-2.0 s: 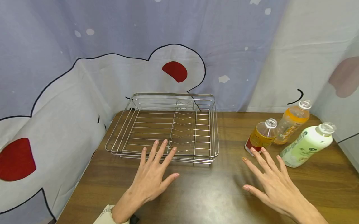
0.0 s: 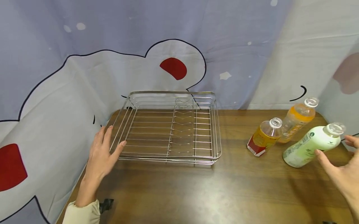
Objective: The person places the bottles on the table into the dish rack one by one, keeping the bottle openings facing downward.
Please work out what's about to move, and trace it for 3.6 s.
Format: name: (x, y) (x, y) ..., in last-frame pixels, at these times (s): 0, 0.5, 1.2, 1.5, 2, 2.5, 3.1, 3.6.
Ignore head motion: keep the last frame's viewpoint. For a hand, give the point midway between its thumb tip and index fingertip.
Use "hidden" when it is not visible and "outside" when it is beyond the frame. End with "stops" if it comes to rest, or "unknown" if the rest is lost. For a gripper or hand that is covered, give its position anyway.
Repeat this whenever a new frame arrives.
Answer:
light green label bottle: (311, 147) (311, 146) (312, 145) (314, 146) (331, 146) (333, 135) (317, 119) (269, 118)
left hand: (118, 133) (112, 136) (111, 137) (111, 138) (111, 137) (109, 137) (104, 130) (131, 126)
right hand: (329, 143) (317, 143) (293, 151) (297, 152) (318, 145) (318, 139) (301, 132) (272, 129)

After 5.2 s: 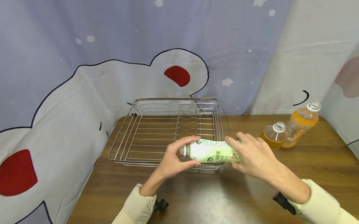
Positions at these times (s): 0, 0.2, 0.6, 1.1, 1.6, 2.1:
light green label bottle: (214, 151) (214, 152) (214, 145) (215, 141) (215, 142) (215, 138)
left hand: (197, 151) (196, 151) (188, 147) (186, 144) (187, 145) (186, 142)
right hand: (226, 151) (225, 151) (236, 140) (244, 139) (242, 137) (241, 130)

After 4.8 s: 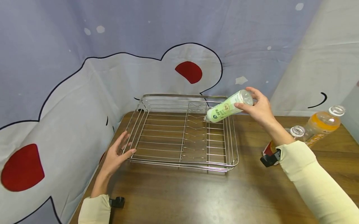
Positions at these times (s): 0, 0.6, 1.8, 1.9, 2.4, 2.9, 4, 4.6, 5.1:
tall clear bottle with orange label: (319, 127) (319, 127) (319, 127) (319, 127) (319, 127) (319, 127) (320, 128) (326, 128) (341, 123)
right hand: (239, 96) (241, 97) (262, 91) (278, 87) (358, 96) (339, 118) (301, 134) (305, 134) (314, 131)

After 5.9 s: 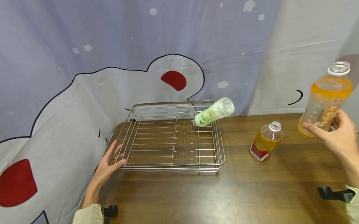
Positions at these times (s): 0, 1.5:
tall clear bottle with orange label: (325, 102) (264, 109)
left hand: (120, 148) (125, 143)
right hand: (309, 115) (278, 112)

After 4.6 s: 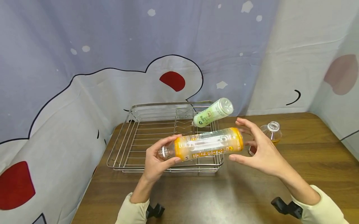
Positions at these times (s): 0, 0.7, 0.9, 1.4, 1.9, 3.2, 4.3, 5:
tall clear bottle with orange label: (204, 144) (208, 148) (208, 148) (208, 147) (222, 130) (230, 125) (217, 128) (215, 128)
left hand: (177, 147) (181, 150) (182, 151) (178, 147) (144, 136) (119, 148) stops
right hand: (230, 137) (232, 139) (232, 139) (232, 138) (246, 124) (235, 118) (223, 122) (224, 123)

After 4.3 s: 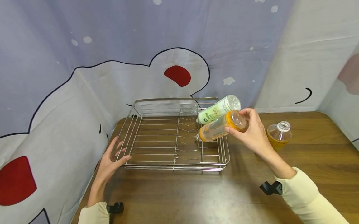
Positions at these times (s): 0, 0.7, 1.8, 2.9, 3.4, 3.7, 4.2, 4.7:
short bottle with yellow and red label: (277, 138) (277, 138) (277, 138) (277, 142) (284, 139) (295, 136) (321, 132) (327, 133)
right hand: (231, 121) (231, 122) (290, 127) (266, 142) (271, 141) (278, 138) (283, 130) (273, 123)

